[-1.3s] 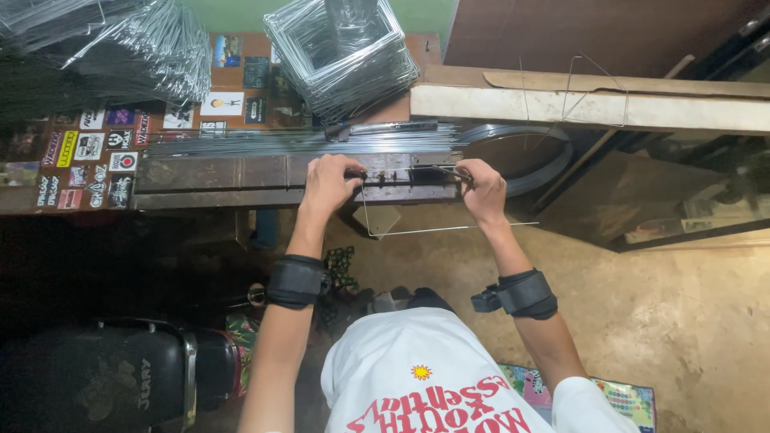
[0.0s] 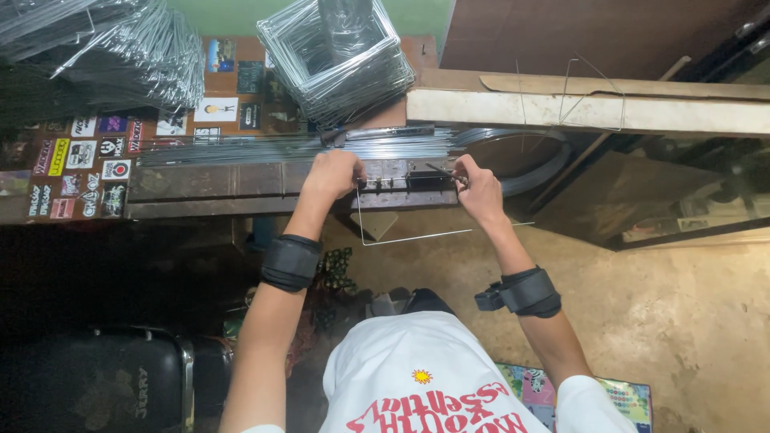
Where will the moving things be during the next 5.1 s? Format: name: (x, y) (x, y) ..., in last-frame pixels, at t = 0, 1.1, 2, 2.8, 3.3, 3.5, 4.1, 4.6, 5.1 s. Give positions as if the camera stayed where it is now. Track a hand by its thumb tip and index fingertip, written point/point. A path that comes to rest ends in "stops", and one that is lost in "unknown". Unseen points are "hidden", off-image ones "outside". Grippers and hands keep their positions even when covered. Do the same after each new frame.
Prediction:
metal bending lever: (452, 176) (471, 159) (465, 155) (462, 152) (465, 153) (467, 157) (475, 169) (476, 176) (478, 184)
right hand: (460, 178)/(459, 166) (470, 165)/(490, 149) (464, 166)/(477, 144) (460, 168)/(468, 138) (464, 169)/(477, 142) (466, 169)/(480, 145) (469, 172)/(492, 165) (470, 177)/(490, 175) (472, 183)/(503, 189)

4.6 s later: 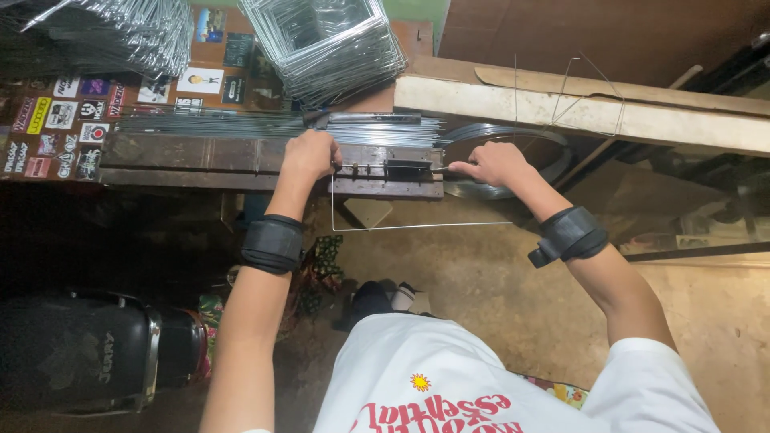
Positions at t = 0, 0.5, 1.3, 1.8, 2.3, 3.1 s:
metal bending lever: (458, 168) (459, 176) (459, 178) (458, 179) (459, 179) (455, 186)
right hand: (451, 168)/(474, 169) (452, 174)/(485, 183) (451, 177)/(484, 198) (451, 176)/(482, 188) (451, 178)/(483, 193) (452, 181)/(477, 205)

